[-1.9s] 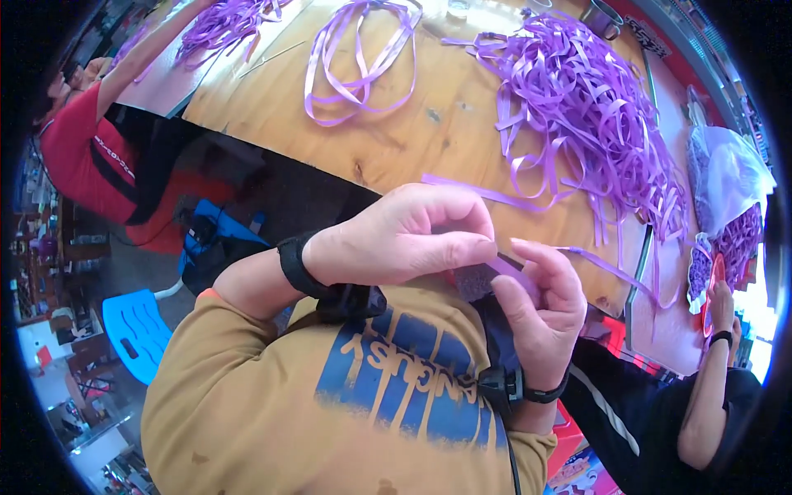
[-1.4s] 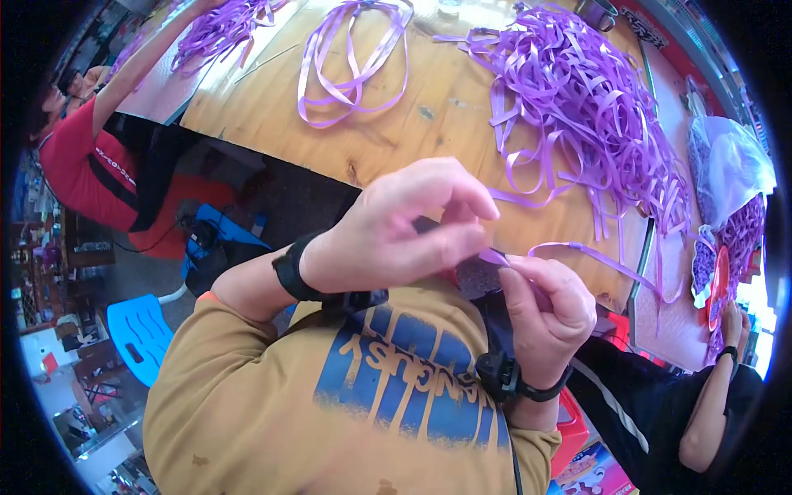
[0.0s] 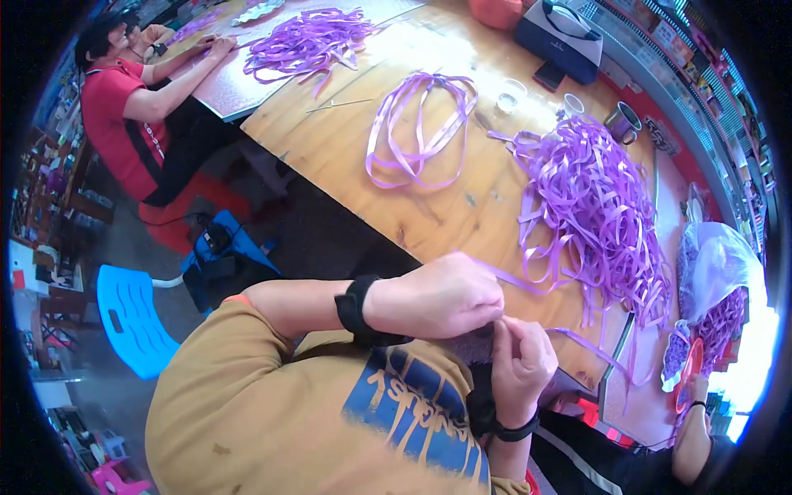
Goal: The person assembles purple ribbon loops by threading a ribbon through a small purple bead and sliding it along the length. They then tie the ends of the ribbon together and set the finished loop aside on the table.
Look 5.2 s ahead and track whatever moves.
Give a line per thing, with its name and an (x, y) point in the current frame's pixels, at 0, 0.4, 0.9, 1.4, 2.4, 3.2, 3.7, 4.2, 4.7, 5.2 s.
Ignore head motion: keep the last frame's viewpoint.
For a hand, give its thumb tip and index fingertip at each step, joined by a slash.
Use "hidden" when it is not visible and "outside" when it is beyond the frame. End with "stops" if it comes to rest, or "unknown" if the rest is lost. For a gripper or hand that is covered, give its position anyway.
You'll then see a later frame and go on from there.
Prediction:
purple ribbon strand: (588, 344) (589, 347) (582, 343) (582, 341) (488, 350) (560, 342) (560, 346) (559, 347) (566, 348) (572, 350)
left hand: (498, 316)/(492, 312) (492, 345)/(492, 342) (503, 358)/(501, 354) (495, 352)/(502, 351) (481, 317)/(492, 314) (497, 333)/(502, 332) (500, 352)/(502, 353) (490, 356)/(487, 353) (481, 346)/(484, 342) (475, 336)/(497, 336)
right hand: (502, 322)/(508, 323) (501, 341)/(510, 332) (499, 356)/(512, 349) (499, 355)/(513, 348) (494, 325)/(513, 312) (498, 345)/(510, 339) (500, 358)/(515, 351) (493, 362)/(502, 356) (489, 356)/(498, 346) (493, 355)/(497, 354)

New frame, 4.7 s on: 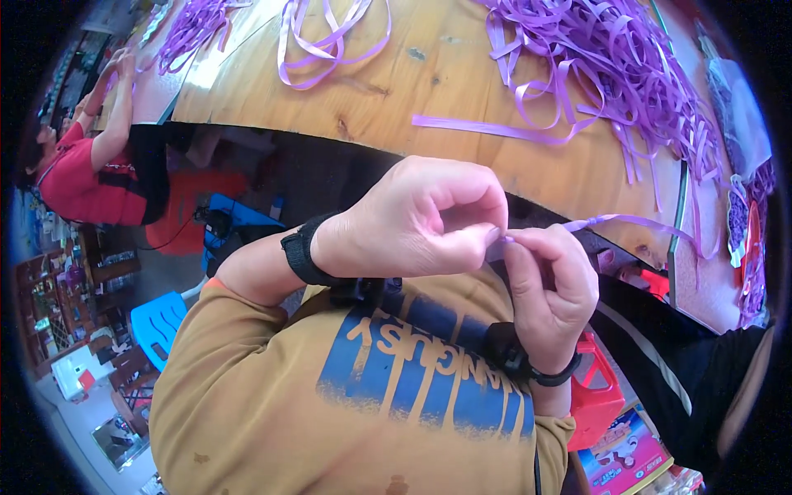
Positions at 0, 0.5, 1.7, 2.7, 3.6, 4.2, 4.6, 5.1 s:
purple ribbon strand: (616, 218) (625, 221) (456, 326) (504, 245) (541, 158) (473, 122) (584, 121) (517, 143)
small purple bead: (505, 239) (505, 240) hidden hidden (374, 128) hidden hidden hidden
left hand: (485, 237)/(487, 231) (474, 225)/(504, 218) (338, 324)/(394, 307) (389, 219)/(401, 224) (353, 143)/(359, 133) (288, 117)/(298, 122) (399, 151)/(403, 150) outside
right hand: (504, 249)/(512, 232) (511, 246)/(516, 244) (540, 419)/(535, 405) (657, 287)/(645, 285) (713, 215)/(702, 206) (736, 192)/(738, 190) (429, 158)/(424, 90) (534, 177)/(533, 170)

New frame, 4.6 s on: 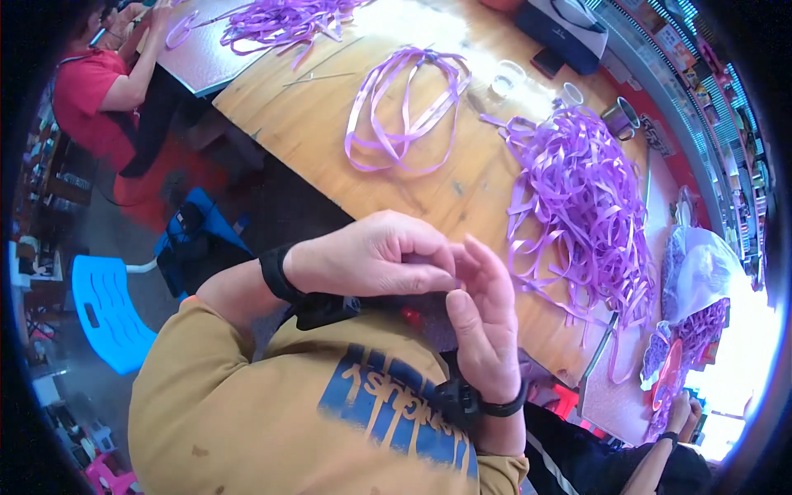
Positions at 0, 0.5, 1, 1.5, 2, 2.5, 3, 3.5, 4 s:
purple ribbon strand: (557, 304) (501, 286) (505, 302) (530, 294) (495, 321) (524, 288) (508, 288) (514, 289) (513, 280)
left hand: (441, 282)/(439, 279) (514, 109)/(504, 108) (501, 88)/(492, 80) (557, 161)/(557, 163) (482, 303)/(482, 301) (485, 318)/(491, 308) (470, 324)/(478, 317) (483, 310)/(483, 307) (464, 301)/(464, 308)
right hand: (456, 293)/(471, 244) (504, 313)/(504, 307) (512, 325)/(511, 320) (538, 324)/(537, 318) (508, 338)/(507, 329) (479, 328)/(496, 314) (478, 331)/(488, 328) (472, 312)/(474, 308) (469, 310)/(478, 293)

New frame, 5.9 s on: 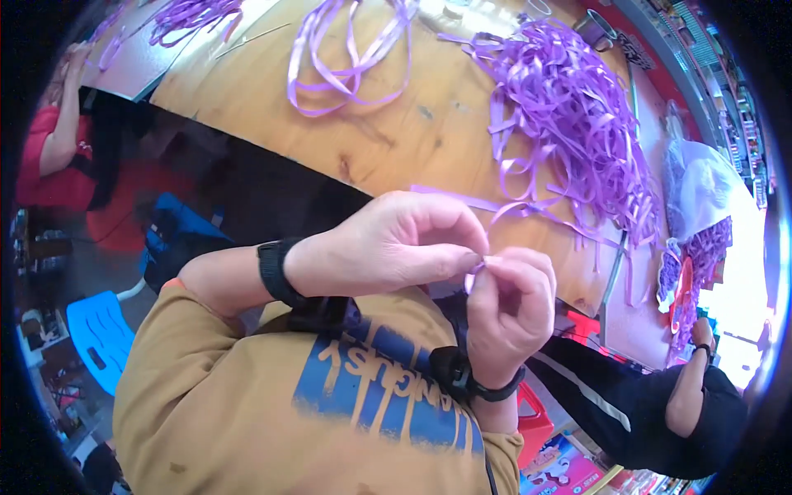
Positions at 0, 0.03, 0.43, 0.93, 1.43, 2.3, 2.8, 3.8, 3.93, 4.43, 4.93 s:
purple ribbon strand: (510, 208) (509, 211) (503, 211) (504, 211) (505, 214) (516, 297) (506, 279) (444, 194) (412, 176) (404, 167) (414, 181)
small purple bead: (478, 265) (478, 270) (474, 268) (479, 263) hidden hidden (409, 232) hidden hidden (231, 87) (191, 91)
left hand: (468, 257)/(475, 260) (467, 259)/(474, 261) (463, 265)/(465, 259) (455, 250)/(460, 246) (453, 261)/(465, 258) (432, 273)/(436, 272) (402, 249)/(412, 236) (273, 129)/(282, 130) (202, 101)/(208, 98) (214, 105)/(219, 87) (171, 104)/(192, 74)
right hand: (478, 264)/(489, 260) (480, 267)/(489, 263) (475, 271)/(490, 266) (476, 272)/(487, 271) (474, 277)/(482, 278) (644, 329)/(635, 321) (639, 324)/(634, 315) (616, 305)/(597, 314) (641, 327)/(627, 331) (631, 313)/(620, 316) (629, 327)/(620, 327)

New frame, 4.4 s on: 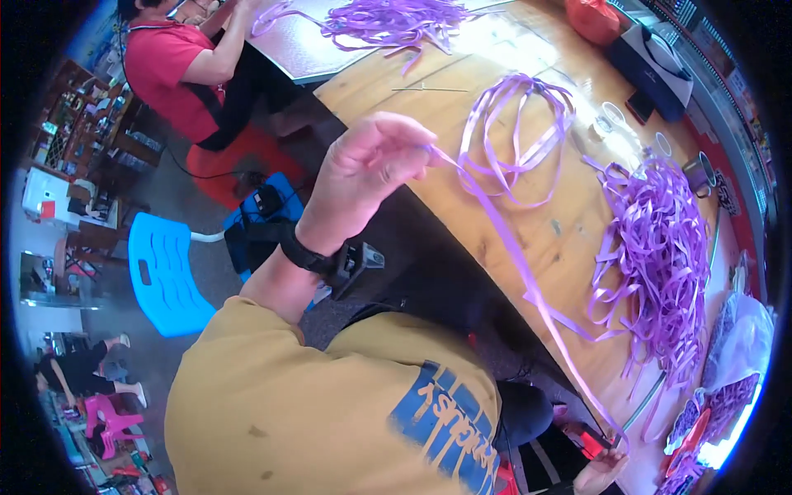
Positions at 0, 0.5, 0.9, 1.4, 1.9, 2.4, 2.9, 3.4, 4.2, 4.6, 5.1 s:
purple ribbon strand: (520, 262) (523, 277) (502, 324) (545, 317) (571, 358) (555, 324) (534, 310) (538, 389) (549, 393) (552, 385) (546, 396)
small purple bead: hidden hidden hidden hidden hidden hidden hidden (580, 383) (549, 394) (551, 387) (548, 398)
small purple bead: (429, 148) (403, 138) (417, 189) hidden hidden hidden (391, 109) (563, 365) (550, 390) (552, 382) (545, 394)
left hand: (411, 157)/(417, 141) (383, 140)/(406, 121) (396, 193)/(423, 171) (357, 122)/(383, 106) (369, 100)/(387, 86) (386, 101)/(408, 84) (386, 121)/(407, 104) (549, 366)/(572, 361) (537, 387)/(550, 381) (538, 387)/(550, 377) (529, 393)/(543, 387)
right hand: (641, 442)/(631, 442) (634, 453)/(627, 452) (632, 456)/(621, 460) (636, 451)/(634, 445) (635, 460)/(629, 461) (636, 462)/(640, 455) (640, 462)/(637, 460) (576, 392)/(576, 378) (540, 397)/(548, 390) (542, 392)/(547, 387) (540, 400)/(543, 393)

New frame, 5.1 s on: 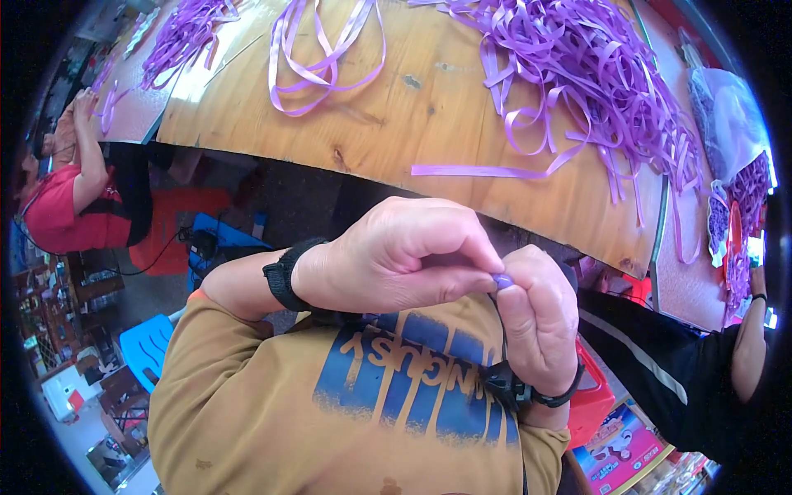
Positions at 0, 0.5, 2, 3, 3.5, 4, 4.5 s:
purple ribbon strand: (502, 281) (493, 298) (489, 269) (496, 277) (493, 296) (486, 284) (494, 281)
small purple bead: (506, 282) (496, 299) hidden (500, 279) (495, 296) (488, 286) (496, 285)
small purple bead: (499, 278) (490, 295) (489, 268) (492, 273) (487, 277) (483, 280) (490, 278)
left hand: (478, 287)/(489, 271) (467, 303)/(477, 287) (477, 265)/(486, 262) (478, 292)/(493, 269) (476, 304)/(485, 289) (469, 294)/(487, 277) (478, 285)/(489, 275)
right hand: (494, 290)/(498, 278) (485, 309)/(493, 298) (488, 276)/(476, 282) (503, 286)/(485, 303) (499, 300)/(480, 317) (499, 289)/(475, 310) (503, 285)/(480, 306)

